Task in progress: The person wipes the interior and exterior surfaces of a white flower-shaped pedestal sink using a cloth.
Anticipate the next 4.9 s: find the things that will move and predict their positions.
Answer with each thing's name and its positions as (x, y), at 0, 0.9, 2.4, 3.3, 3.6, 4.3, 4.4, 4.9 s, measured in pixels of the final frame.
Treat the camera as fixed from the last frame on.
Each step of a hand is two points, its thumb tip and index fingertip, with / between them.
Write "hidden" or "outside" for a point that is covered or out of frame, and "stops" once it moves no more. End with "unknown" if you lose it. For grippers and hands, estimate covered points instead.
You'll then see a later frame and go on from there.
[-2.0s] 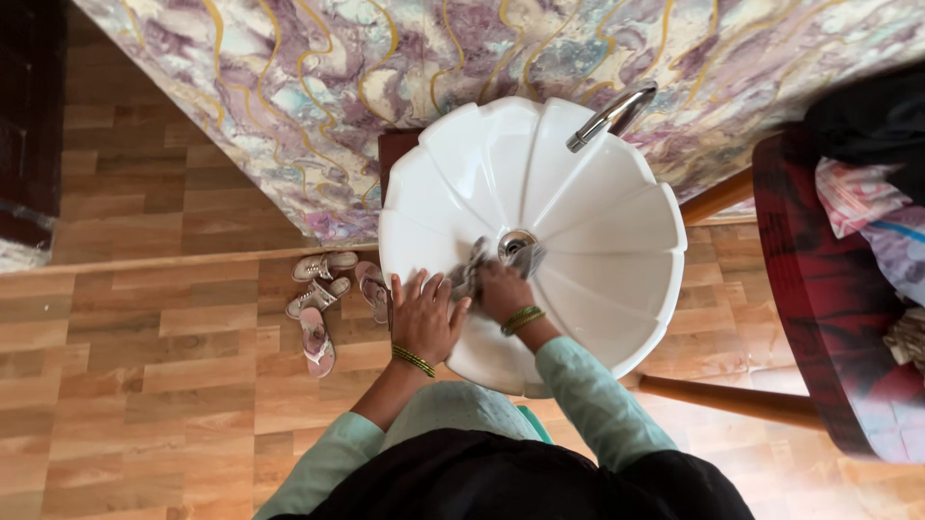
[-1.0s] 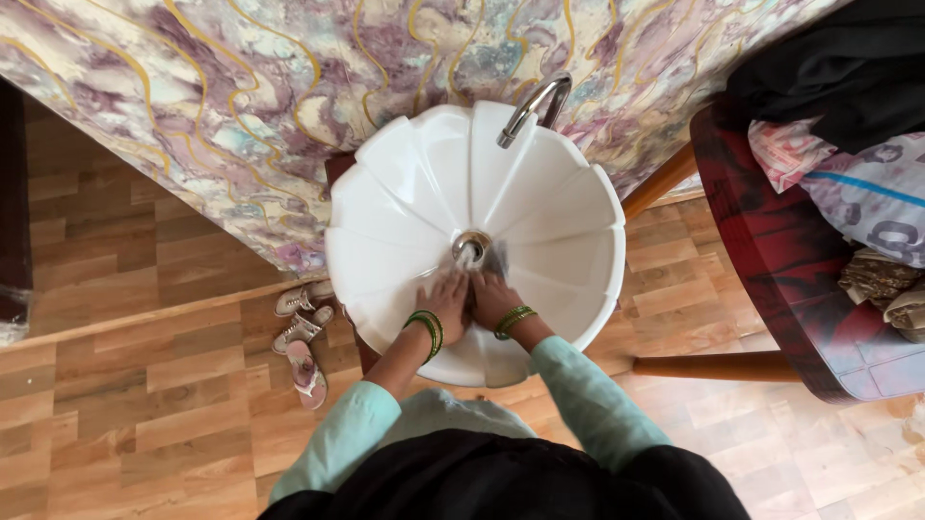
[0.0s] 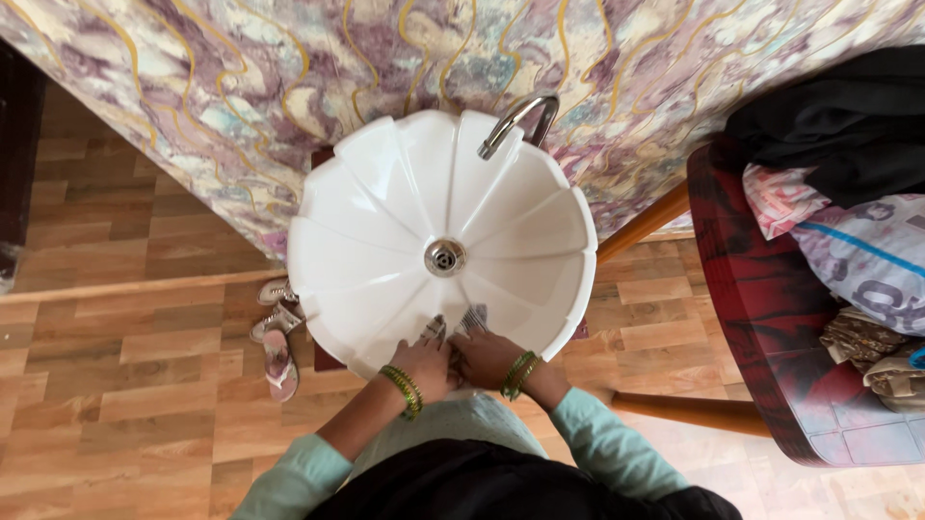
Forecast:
grey checked cloth: (455, 337) (451, 305) (384, 287) (386, 230) (394, 227) (391, 207) (392, 204) (386, 198)
left hand: (456, 382)/(444, 352) (451, 350)/(446, 318) (367, 319)/(373, 310) (376, 261)/(380, 243) (376, 261)/(377, 253) (376, 243)/(377, 218) (374, 241)/(376, 219) (379, 249)/(377, 223)
right hand: (459, 368)/(457, 348) (455, 347)/(454, 315) (375, 326)/(378, 297) (375, 274)/(379, 240) (378, 264)/(379, 244) (385, 244)/(390, 222) (383, 238)/(388, 214) (384, 234)/(383, 207)

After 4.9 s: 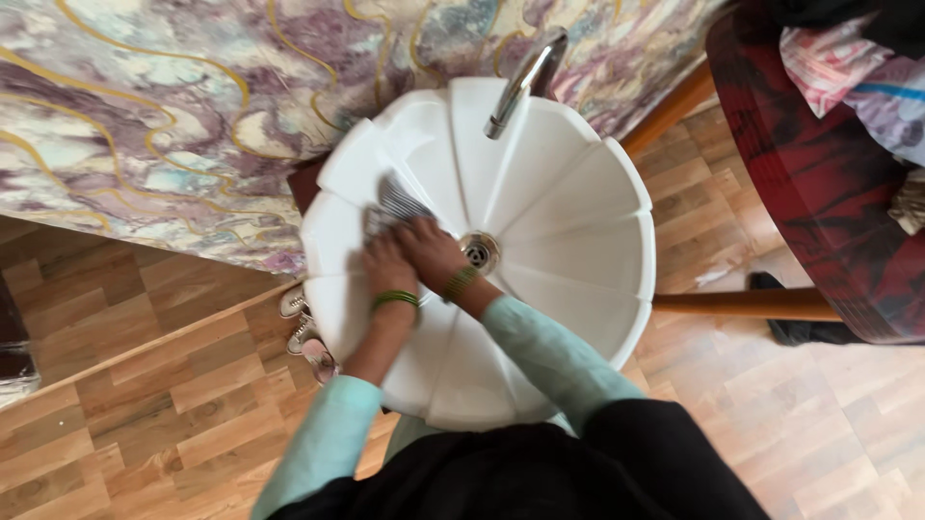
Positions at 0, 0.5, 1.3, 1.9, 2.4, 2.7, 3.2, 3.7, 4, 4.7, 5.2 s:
grey checked cloth: (396, 209) (413, 126) (514, 135) (524, 155) (505, 205) (523, 154) (519, 234) (521, 210) (524, 267) (526, 245) (533, 321)
left hand: (403, 265)/(393, 236) (420, 200)/(412, 161) (517, 197)/(505, 152) (559, 226)/(534, 181) (540, 265)/(513, 226) (550, 234)/(533, 190) (549, 294)/(531, 257) (547, 278)/(537, 238) (547, 329)/(533, 297) (540, 311)/(526, 273) (564, 378)/(552, 349)
right hand: (408, 256)/(397, 226) (426, 172)/(418, 150) (522, 173)/(517, 136) (537, 186)/(532, 158) (520, 232)/(513, 212) (537, 188)/(537, 162) (548, 275)/(531, 242) (536, 243)/(537, 219) (538, 295)/(537, 283) (538, 277)/(538, 253) (563, 353)/(552, 329)

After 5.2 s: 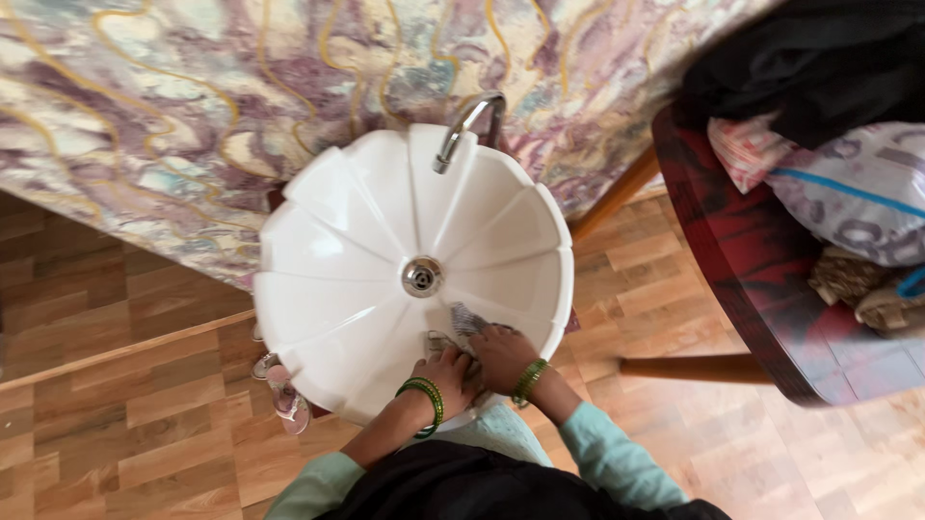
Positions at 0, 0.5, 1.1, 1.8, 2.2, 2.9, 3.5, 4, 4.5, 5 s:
grey checked cloth: (458, 335) (429, 341) (415, 316) (400, 326) (393, 371) (384, 354) (376, 317) (347, 339) (365, 377) (374, 319)
left hand: (479, 388)/(474, 364) (450, 394)/(436, 366) (430, 373)/(418, 337) (415, 377)/(405, 341) (394, 410)/(385, 380) (383, 403)/(377, 358) (385, 385)/(379, 335) (357, 400)/(355, 370) (366, 414)/(368, 394) (368, 364)/(359, 334)
right hand: (481, 366)/(476, 345) (450, 380)/(439, 342) (433, 350)/(429, 326) (421, 360)/(415, 334) (414, 394)/(415, 370) (398, 394)/(401, 360) (383, 359)/(387, 329) (362, 382)/(360, 349) (372, 417)/(370, 377) (380, 371)/(382, 328)

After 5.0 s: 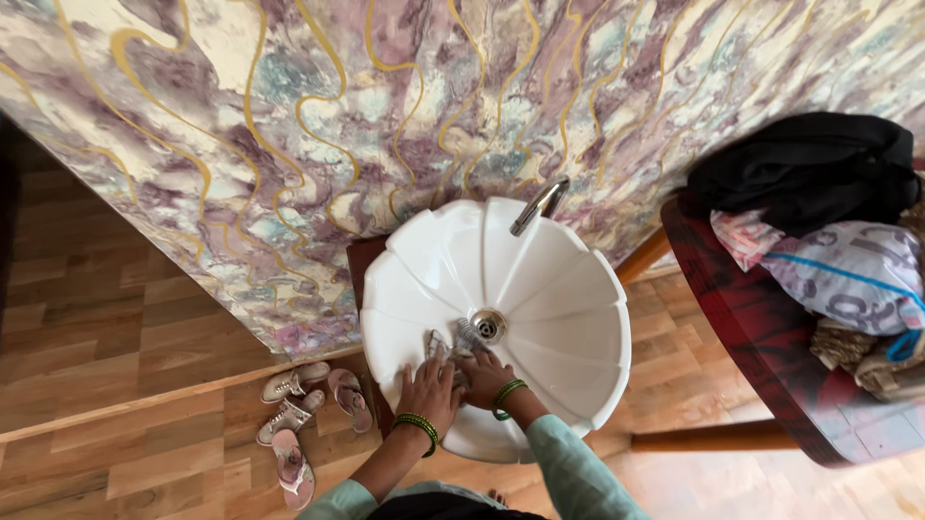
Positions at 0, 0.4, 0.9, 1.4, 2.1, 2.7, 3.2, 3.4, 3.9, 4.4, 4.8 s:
grey checked cloth: (457, 347) (499, 407) (483, 362) (496, 380) (516, 388) (533, 400) (496, 349) (520, 388) (490, 339) (527, 386) (495, 338)
left hand: (459, 385)/(447, 358) (504, 425)/(483, 402) (501, 411)/(475, 393) (497, 399)/(472, 396) (501, 402)/(476, 404) (499, 402)/(477, 402) (500, 401)/(476, 398) (515, 402)/(485, 403) (528, 409)/(514, 405) stops
right hand: (458, 396)/(456, 358) (514, 440)/(508, 421) (496, 390)/(476, 359) (503, 412)/(493, 386) (533, 418)/(507, 394) (554, 425)/(532, 410) (508, 378)/(490, 351) (531, 419)/(516, 395) (502, 374)/(485, 347) (543, 416)/(529, 400) (498, 370)/(486, 340)

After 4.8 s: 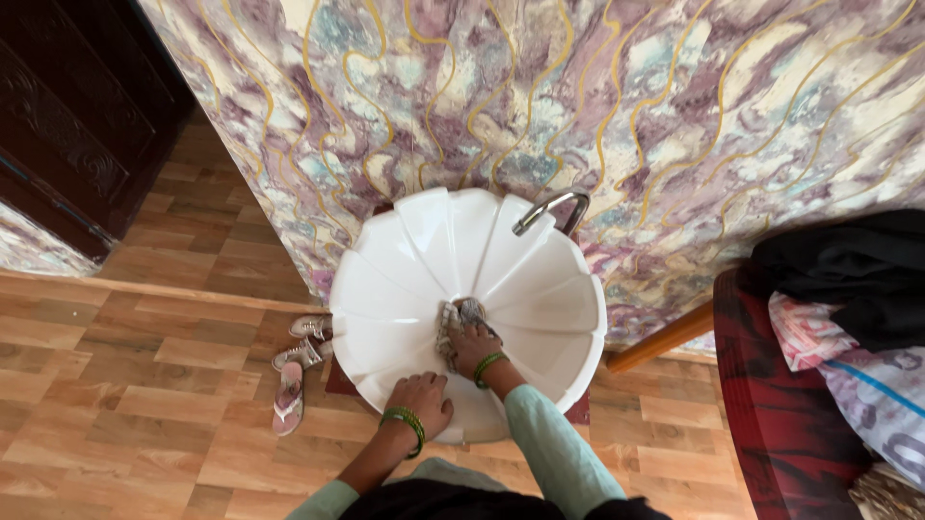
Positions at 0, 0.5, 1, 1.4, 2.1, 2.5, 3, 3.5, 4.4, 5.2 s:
grey checked cloth: (460, 325) (464, 369) (468, 349) (466, 365) (469, 383) (462, 329) (466, 369) (471, 352) (498, 371) (510, 379)
right hand: (448, 355)/(452, 325) (460, 409)/(458, 391) (453, 377)/(459, 348) (457, 401)/(461, 382) (460, 417)/(465, 406) (447, 369)/(456, 342) (459, 407)/(463, 372) (451, 380)/(458, 337) (483, 415)/(478, 384) (482, 414)/(502, 388)

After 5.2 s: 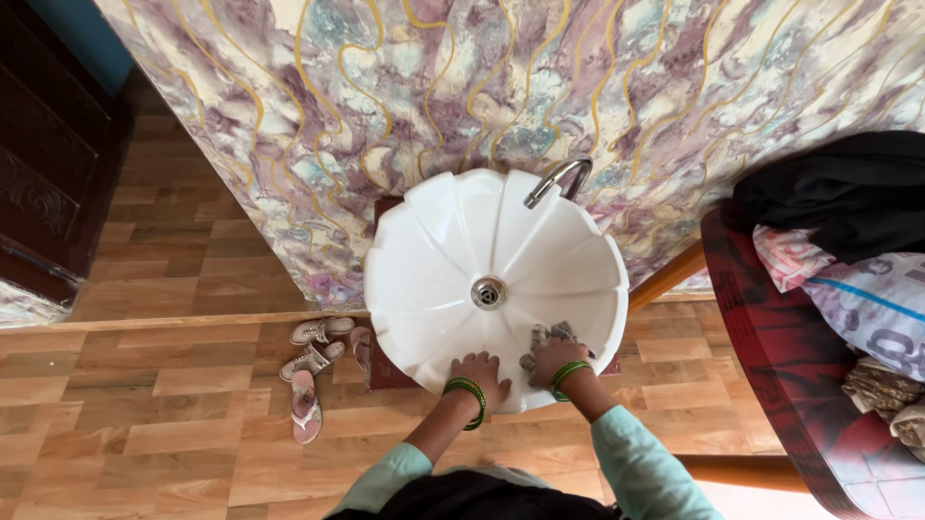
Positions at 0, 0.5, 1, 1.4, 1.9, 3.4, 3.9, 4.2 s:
grey checked cloth: (549, 344) (534, 302) (530, 311) (545, 297) (516, 285) (520, 237) (522, 246) (497, 240)
left hand: (509, 383)/(494, 368) (513, 386)/(496, 365) (545, 383)/(524, 369) (536, 380)/(517, 365) (536, 358)/(512, 336) (526, 262)/(521, 241) (527, 265)/(519, 248) (506, 267)/(501, 250)
right hand: (532, 380)/(543, 354) (522, 336)/(527, 298) (530, 345)/(516, 312) (552, 321)/(527, 297) (521, 313)/(512, 298) (537, 249)/(535, 235) (538, 259)/(533, 241) (519, 260)/(515, 239)

